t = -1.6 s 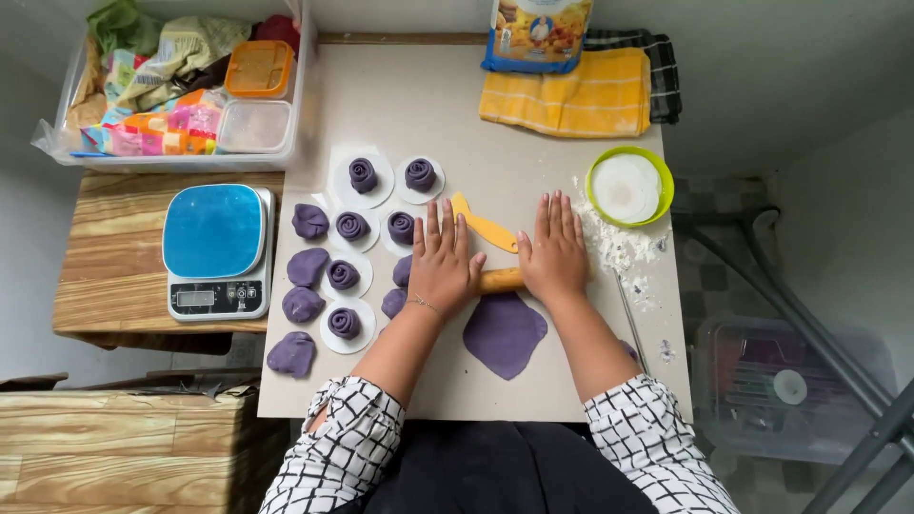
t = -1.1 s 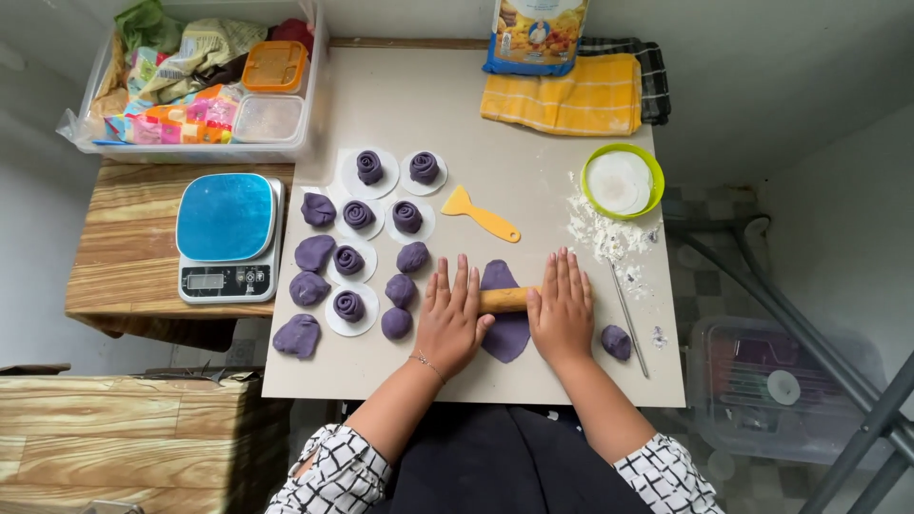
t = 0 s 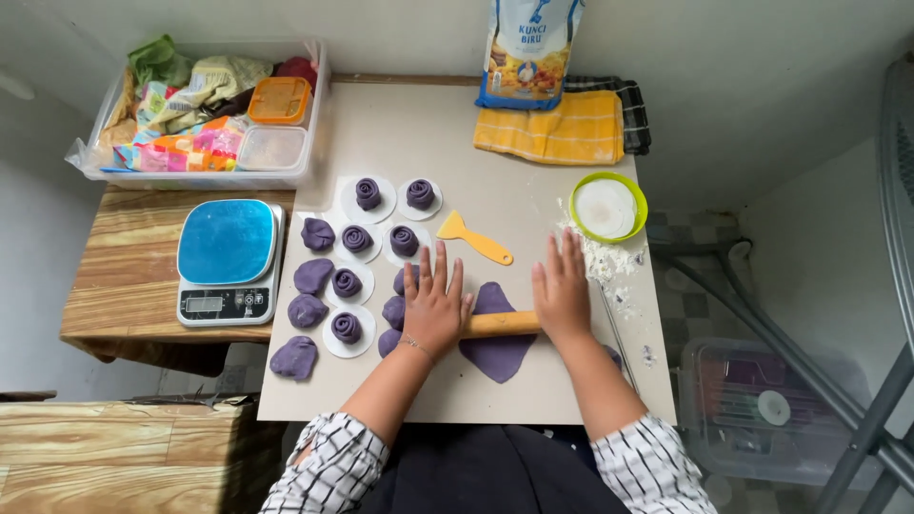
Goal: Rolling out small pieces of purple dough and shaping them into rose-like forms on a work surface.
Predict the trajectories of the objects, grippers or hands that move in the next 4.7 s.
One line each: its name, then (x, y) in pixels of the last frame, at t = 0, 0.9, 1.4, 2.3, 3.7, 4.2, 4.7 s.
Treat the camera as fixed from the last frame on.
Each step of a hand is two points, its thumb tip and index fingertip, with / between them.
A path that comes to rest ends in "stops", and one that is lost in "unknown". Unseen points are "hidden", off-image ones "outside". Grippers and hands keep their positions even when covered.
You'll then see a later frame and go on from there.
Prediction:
wooden rolling pin: (504, 324) (503, 359) (503, 333) (502, 356) (508, 367) (507, 331) (507, 351)
left hand: (472, 295)/(460, 260) (484, 380)/(470, 335) (480, 317)/(459, 284) (484, 371)/(465, 328) (489, 404)/(478, 352) (486, 319)/(468, 279) (487, 368)/(472, 322)
right hand: (536, 265)/(550, 236) (538, 346)/(545, 311) (525, 297)/(539, 262) (532, 338)/(546, 305) (538, 364)/(556, 328) (531, 290)/(553, 259) (533, 333)/(551, 300)

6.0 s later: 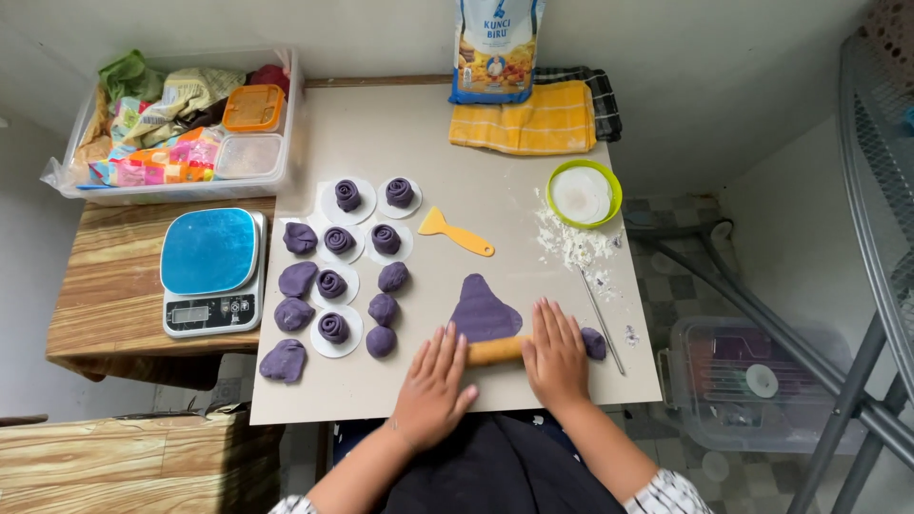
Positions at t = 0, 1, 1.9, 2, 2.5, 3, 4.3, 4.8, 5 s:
wooden rolling pin: (497, 350) (492, 331) (494, 313) (493, 307) (490, 289) (492, 295) (498, 303) stops
left hand: (476, 387)/(465, 338) (477, 344)/(458, 299) (482, 336)/(452, 293) (479, 322)/(451, 280) (469, 277)/(443, 247) (471, 296)/(449, 258) (475, 329)/(453, 289) stops
right hand: (525, 341)/(534, 307) (516, 301)/(529, 272) (520, 299)/(532, 268) (518, 287)/(531, 257) (507, 253)/(528, 222) (514, 265)/(530, 235) (477, 318)/(477, 306) (469, 274)/(472, 273) (474, 267)/(473, 260)

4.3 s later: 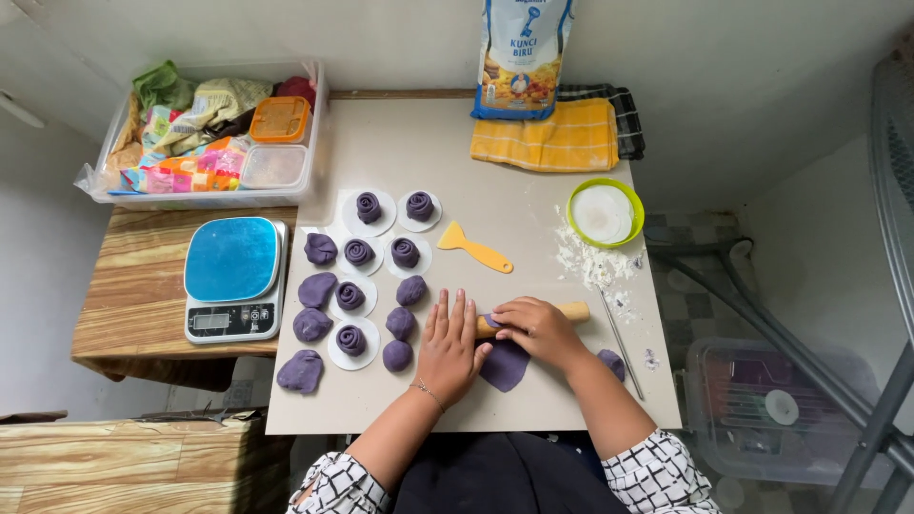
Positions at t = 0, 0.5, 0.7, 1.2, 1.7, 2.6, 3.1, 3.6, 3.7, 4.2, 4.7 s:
wooden rolling pin: (517, 320) (517, 323) (519, 323) (522, 338) (542, 252) (545, 261) stops
left hand: (493, 346)/(472, 304) (494, 344)/(472, 302) (494, 345)/(474, 303) (491, 359)/(475, 317) (499, 395)/(502, 354) (490, 402)/(491, 360) (476, 364)/(475, 340) (485, 337)/(475, 328) (482, 334)/(475, 329) (488, 342)/(477, 335) (498, 348)/(491, 351)
right hand: (495, 334)/(496, 323) (488, 289)/(491, 288) (494, 282)/(493, 275) (524, 355)/(523, 325) (543, 280)/(562, 260) (494, 288)/(490, 294) (493, 317)/(483, 297) (496, 328)/(487, 304) (494, 334)/(489, 294) (512, 331)/(493, 330) (515, 333)/(499, 337)

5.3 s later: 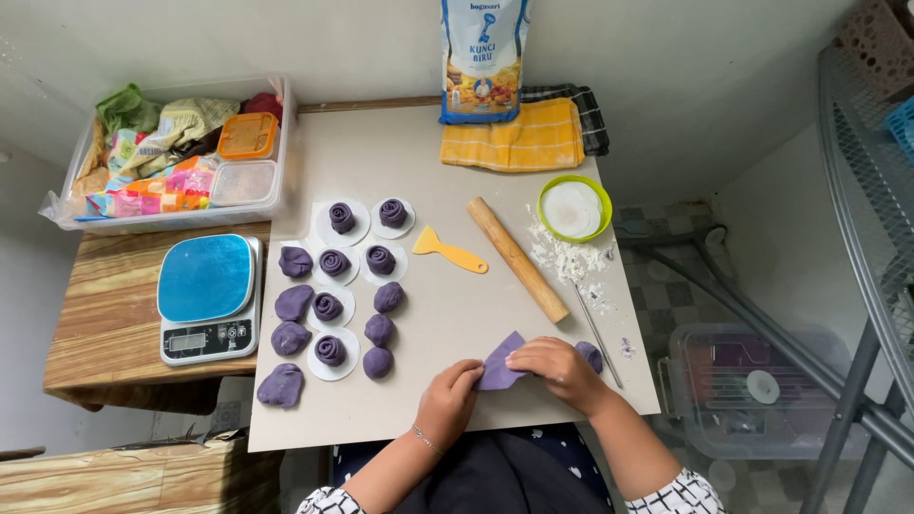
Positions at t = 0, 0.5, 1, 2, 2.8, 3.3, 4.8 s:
flattened purple dough sheet: (503, 364) (491, 360) (484, 344) stops
left hand: (476, 378)/(476, 368) (469, 335)/(469, 336) (467, 326)/(459, 312) (469, 381)/(457, 340) (465, 379)/(448, 341) (465, 379)/(446, 338) (457, 370)/(442, 334)
right hand: (537, 358)/(508, 365) (523, 340)/(513, 332) (512, 326)/(508, 322) (485, 353)/(498, 311) (484, 353)/(501, 311) (483, 354)/(500, 311) (454, 345)/(467, 301)

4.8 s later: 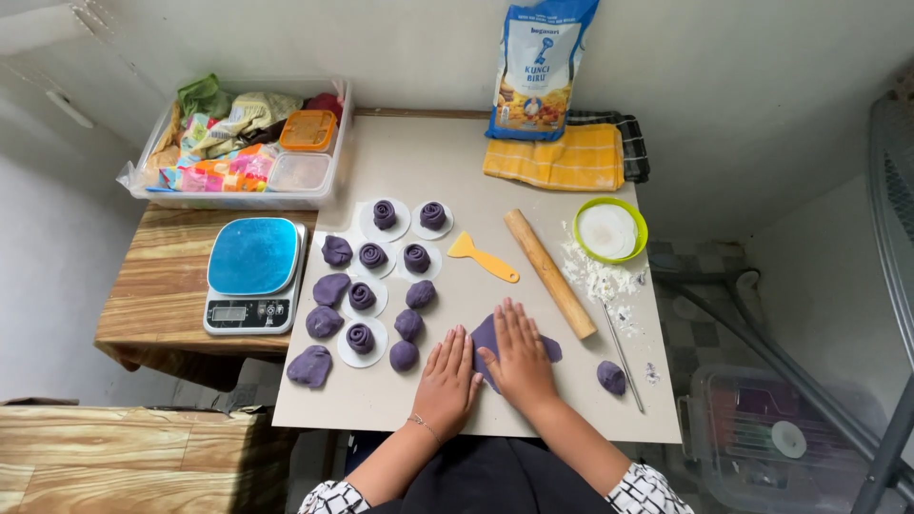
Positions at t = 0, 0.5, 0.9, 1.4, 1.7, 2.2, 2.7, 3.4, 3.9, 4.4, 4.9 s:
right hand: (479, 349)/(497, 308) (494, 360)/(498, 321) (580, 300)/(602, 282) (602, 309)/(608, 313) (486, 390)/(488, 348) (496, 390)/(500, 345) (472, 391)/(471, 348) (483, 349)/(496, 306) (543, 342)/(591, 333) (634, 313)/(713, 340) (499, 322)/(504, 311)

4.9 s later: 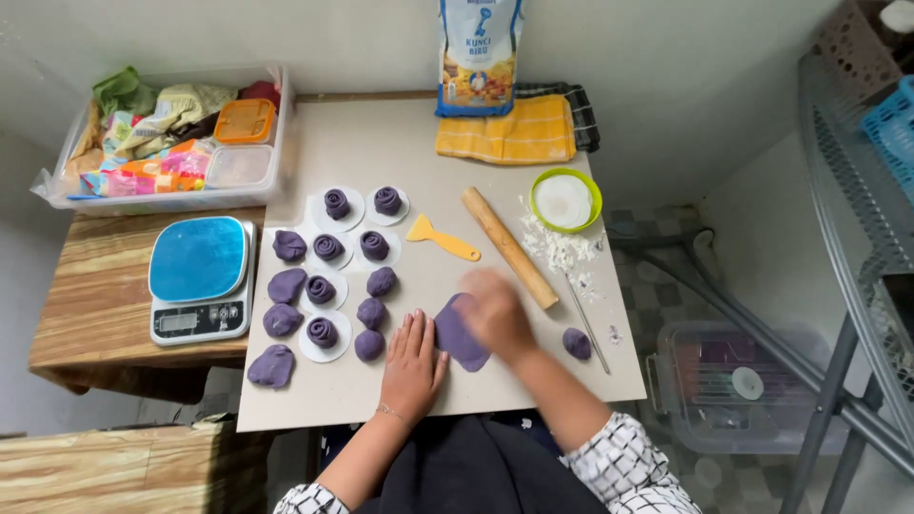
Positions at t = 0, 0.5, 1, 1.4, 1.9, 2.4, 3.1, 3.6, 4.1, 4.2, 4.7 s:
wooden rolling pin: (510, 247) (510, 245) (484, 297) (474, 331) (470, 303) (474, 337) (467, 299) (471, 333) (469, 295) (468, 290) (470, 303)
left hand: (446, 356)/(431, 321) (446, 353)/(432, 319) (439, 355)/(420, 318) (452, 329)/(426, 294) (445, 266)/(423, 238) (452, 348)/(429, 309) (441, 267)/(415, 236) (450, 337)/(427, 299) (440, 262)/(412, 233) (439, 250)/(412, 224) (441, 276)/(418, 246)
right hand: (460, 295)/(464, 284) (511, 276)/(521, 250) (521, 311)/(499, 291) (489, 316)/(494, 281) (480, 262)/(491, 226) (488, 333)/(498, 294) (474, 251)/(494, 219) (488, 321)/(500, 284) (486, 252)/(501, 215) (483, 244)/(498, 207) (480, 266)/(497, 232)

